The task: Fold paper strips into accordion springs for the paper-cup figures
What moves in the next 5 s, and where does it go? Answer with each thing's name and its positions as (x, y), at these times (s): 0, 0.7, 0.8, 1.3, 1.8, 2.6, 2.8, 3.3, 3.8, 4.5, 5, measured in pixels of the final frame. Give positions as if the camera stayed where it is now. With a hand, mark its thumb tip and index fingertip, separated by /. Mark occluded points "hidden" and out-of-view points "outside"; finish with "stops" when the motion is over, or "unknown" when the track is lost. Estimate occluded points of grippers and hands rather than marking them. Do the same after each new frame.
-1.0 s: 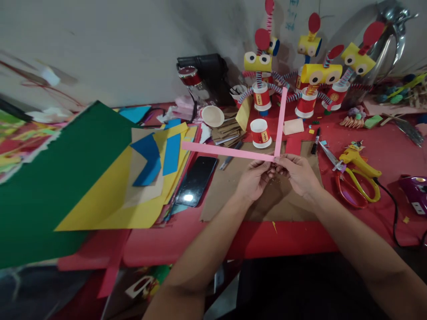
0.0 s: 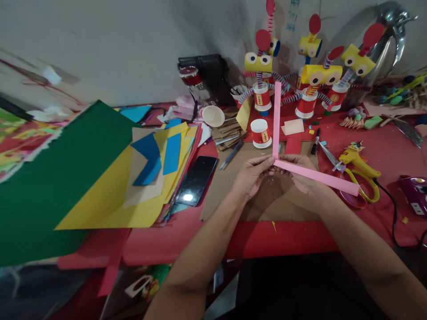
left hand: (278, 161)/(277, 159) (271, 155)/(267, 154) (272, 155)/(267, 155) (278, 159)/(274, 155) (273, 158)/(267, 155) (278, 163)/(270, 157) (279, 164)/(273, 160) (279, 164)/(277, 163) (274, 159)/(272, 157) (273, 159)/(270, 161) (276, 162)/(271, 159)

